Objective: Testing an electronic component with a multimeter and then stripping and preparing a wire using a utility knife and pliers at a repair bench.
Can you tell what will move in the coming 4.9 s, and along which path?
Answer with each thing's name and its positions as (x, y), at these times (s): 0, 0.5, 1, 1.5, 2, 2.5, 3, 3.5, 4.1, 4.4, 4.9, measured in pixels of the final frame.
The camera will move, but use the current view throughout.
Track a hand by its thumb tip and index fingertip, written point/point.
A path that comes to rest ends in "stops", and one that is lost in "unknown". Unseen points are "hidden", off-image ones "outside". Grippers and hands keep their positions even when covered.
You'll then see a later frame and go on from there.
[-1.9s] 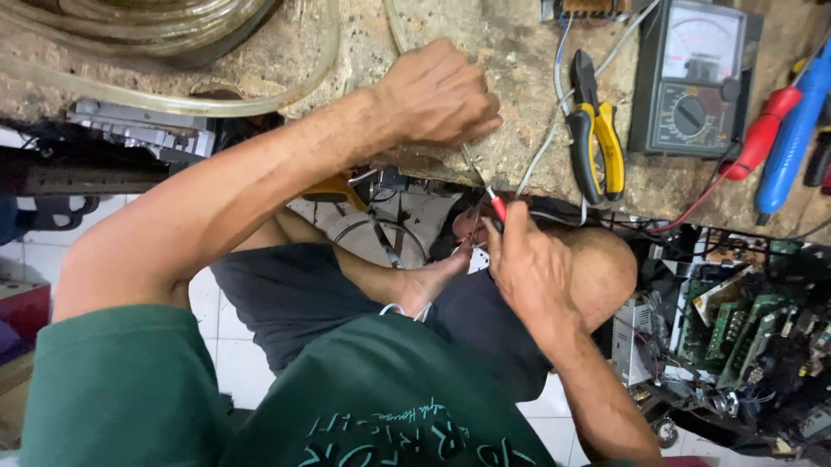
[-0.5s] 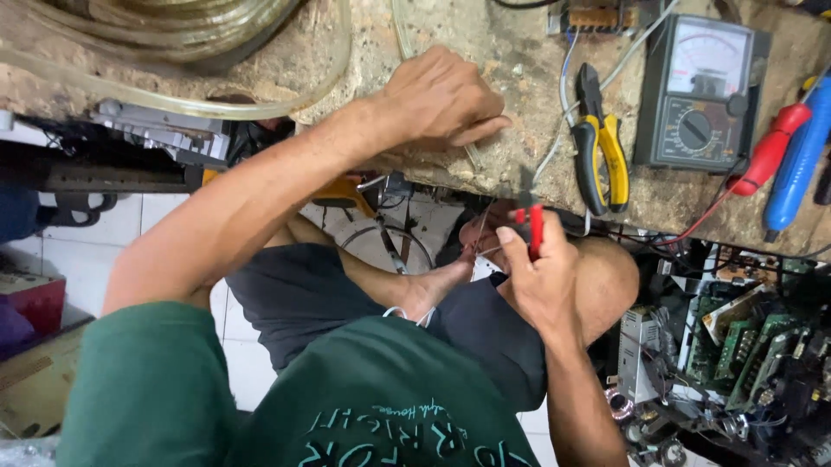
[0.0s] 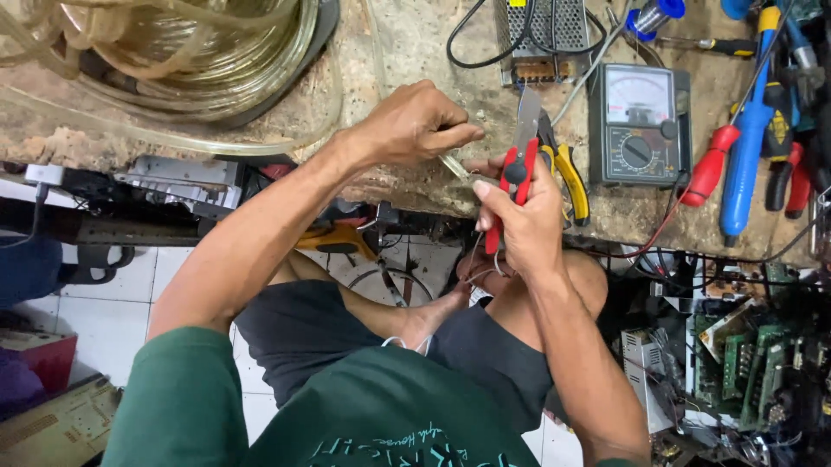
red utility knife: (515, 173) (517, 167) (525, 171) (529, 177) (522, 175) (532, 172) (533, 174) (533, 169) (539, 175) (546, 187) (538, 179)
clear rope light cable: (451, 162) (455, 163) (465, 175) (403, 115) (403, 112) (465, 172) (469, 173) (473, 172) (413, 108) (422, 137) (470, 174)
left hand: (481, 132)/(440, 150) (486, 132)/(442, 147) (465, 162)/(453, 165) (464, 119)/(432, 163) (471, 126)/(437, 167) (476, 135)/(443, 169) (482, 136)/(448, 168) (496, 143)/(459, 169) (499, 134)/(455, 160) (491, 134)/(467, 185) (483, 136)/(465, 194)
right hand: (478, 182)/(495, 167) (480, 175)/(493, 160) (483, 183)/(502, 161) (496, 178)/(510, 158) (480, 185)/(504, 162) (486, 181)/(514, 158) (488, 179)/(518, 156) (491, 177)/(516, 154) (502, 173)/(525, 153) (497, 182)/(538, 158) (490, 178)/(527, 154)

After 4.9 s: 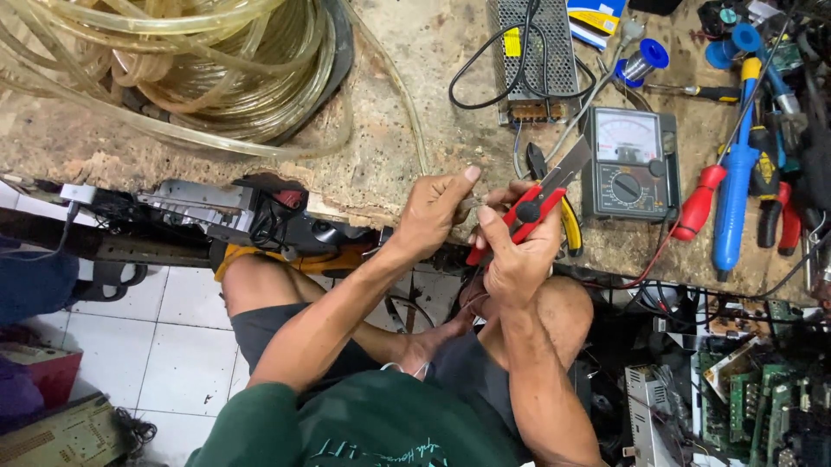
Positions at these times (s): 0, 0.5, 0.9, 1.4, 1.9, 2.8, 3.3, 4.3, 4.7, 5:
red utility knife: (528, 210) (530, 163) (533, 162) (523, 177) (524, 185) (511, 162) (481, 166) (490, 164) stops
clear rope light cable: (465, 204) (465, 183) (469, 190) (462, 197) (464, 197) (464, 188) (464, 195) (470, 201) stops
left hand: (476, 170)/(459, 221) (456, 165)/(463, 198) (460, 192)/(480, 200) (458, 203)/(472, 209) (457, 203)/(469, 205) (452, 190)/(473, 195) (460, 200)/(474, 204) (472, 210)/(486, 201) stops
right hand: (483, 208)/(518, 187) (486, 170)/(517, 144) (482, 174)/(516, 148) (478, 185)/(508, 158) (478, 192)/(509, 167) (484, 173)/(503, 152) (482, 195)/(493, 163) (471, 200)/(478, 201) (474, 201)/(485, 203) (477, 201)/(486, 211)

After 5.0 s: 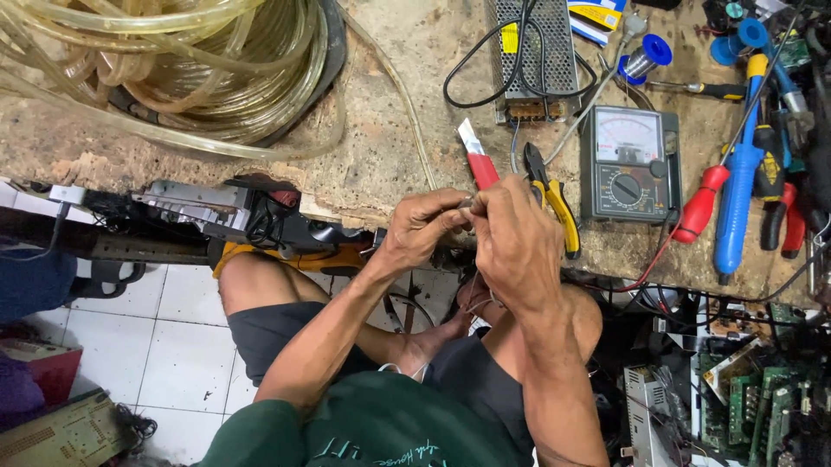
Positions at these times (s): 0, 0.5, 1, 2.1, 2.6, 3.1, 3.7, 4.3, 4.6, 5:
yellow and black cutting pliers: (549, 197) (549, 197) (549, 197) (549, 197) (544, 189) (544, 197) (482, 268) (480, 271) (494, 271) (492, 272)
clear rope light cable: (465, 204) (462, 202) (466, 205) (465, 207) (452, 208) (456, 211) (457, 221) (458, 226) stops
left hand: (464, 211)/(479, 203) (460, 208)/(474, 202) (463, 212)/(480, 203) (462, 215)/(473, 205) (456, 216)/(471, 204) (453, 214)/(473, 209) (456, 227)/(470, 213) (456, 230)/(470, 218) (460, 235)/(475, 222) (461, 233)/(476, 222)
right hand: (469, 206)/(479, 216) (461, 206)/(469, 202) (467, 205)/(476, 206) (459, 218)/(484, 210) (511, 206)/(536, 204) (540, 217)/(554, 220) (459, 295)/(477, 273) (454, 297)/(480, 267) (474, 306)/(493, 277) (468, 289)/(484, 293)

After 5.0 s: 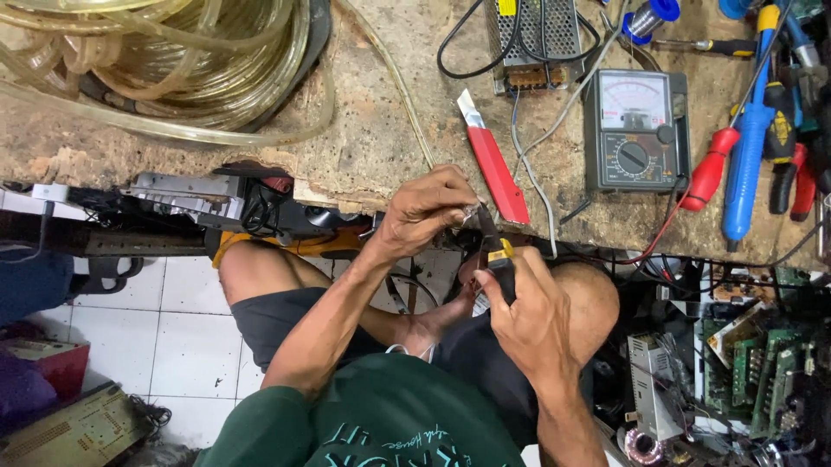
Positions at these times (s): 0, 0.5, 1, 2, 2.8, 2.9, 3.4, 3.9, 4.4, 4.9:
yellow and black cutting pliers: (499, 253) (497, 252) (511, 255) (523, 217) (539, 192) (540, 194) (538, 199) (532, 198) (524, 194) (524, 206)
clear rope light cable: (467, 210) (466, 213) (472, 217) (466, 169) (470, 163) (473, 163) (474, 170) stops
left hand: (464, 214)/(480, 201) (461, 216)/(476, 202) (469, 220)/(482, 206) (459, 177)/(482, 169) (464, 170)/(484, 170) (464, 177)/(484, 169) (464, 183)/(482, 170) (466, 186)/(482, 169) (464, 179)/(483, 168) (467, 185)/(484, 175)
right hand: (474, 271)/(491, 275) (475, 282)/(489, 254) (495, 276)/(513, 260) (516, 236)/(533, 223) (566, 195)/(568, 209) (577, 198)/(571, 206) (562, 209)/(569, 206) (556, 213)/(568, 214) (550, 212)/(561, 216) (551, 234)/(573, 220)

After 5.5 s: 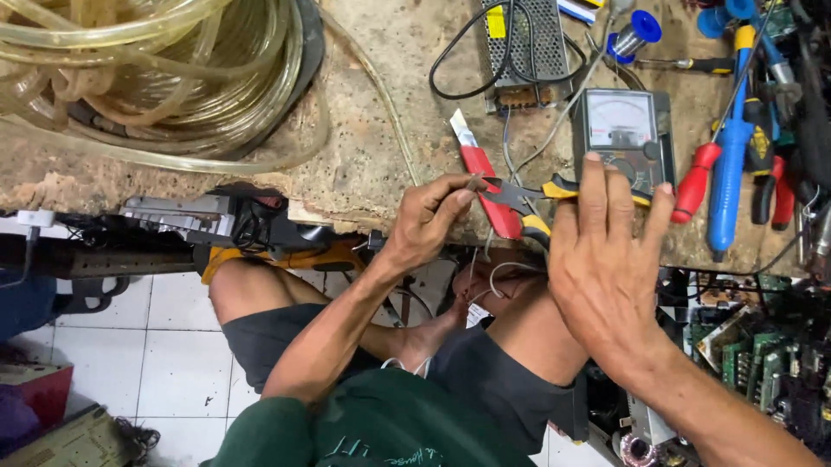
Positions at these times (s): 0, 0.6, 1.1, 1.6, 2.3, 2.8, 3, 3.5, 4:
yellow and black cutting pliers: (541, 208) (540, 212) (536, 210) (538, 213) (546, 207) (543, 217) (543, 219) (536, 219) (525, 202)
right hand: (576, 221)/(573, 207) (575, 225)/(572, 232) (566, 226)/(570, 216) (561, 225)/(568, 228) (577, 216)/(581, 219) (576, 231)/(574, 239) (575, 233)/(575, 231) (560, 245)/(565, 247) (543, 216)/(549, 224)

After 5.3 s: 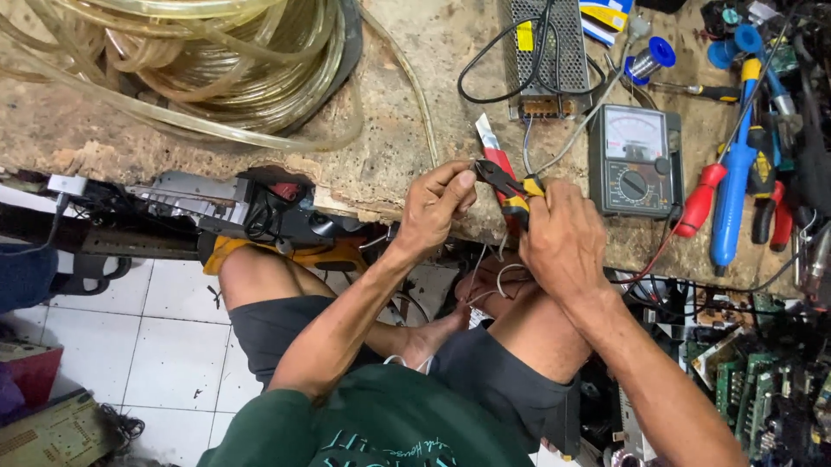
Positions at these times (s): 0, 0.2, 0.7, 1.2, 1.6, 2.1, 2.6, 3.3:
yellow and black cutting pliers: (523, 196) (536, 197) (537, 202) (523, 207) (519, 218) (496, 239) (485, 239) (462, 244)
clear rope light cable: (470, 169) (481, 170) (484, 170) (450, 213) (458, 190) (462, 195) (462, 199) (439, 199)
left hand: (466, 175)/(482, 172) (476, 179)/(493, 175) (489, 186)/(499, 188) (486, 204)/(456, 232) (460, 198)/(473, 210) (468, 201)/(493, 194) (459, 203)/(492, 191) (447, 205)/(438, 187)
right hand: (536, 209)/(540, 214) (549, 206)/(551, 213) (544, 210)/(556, 223) (496, 204)/(507, 214) (484, 229)/(493, 233) (474, 251)/(493, 246) (464, 251)/(485, 250) (436, 247)/(452, 270)

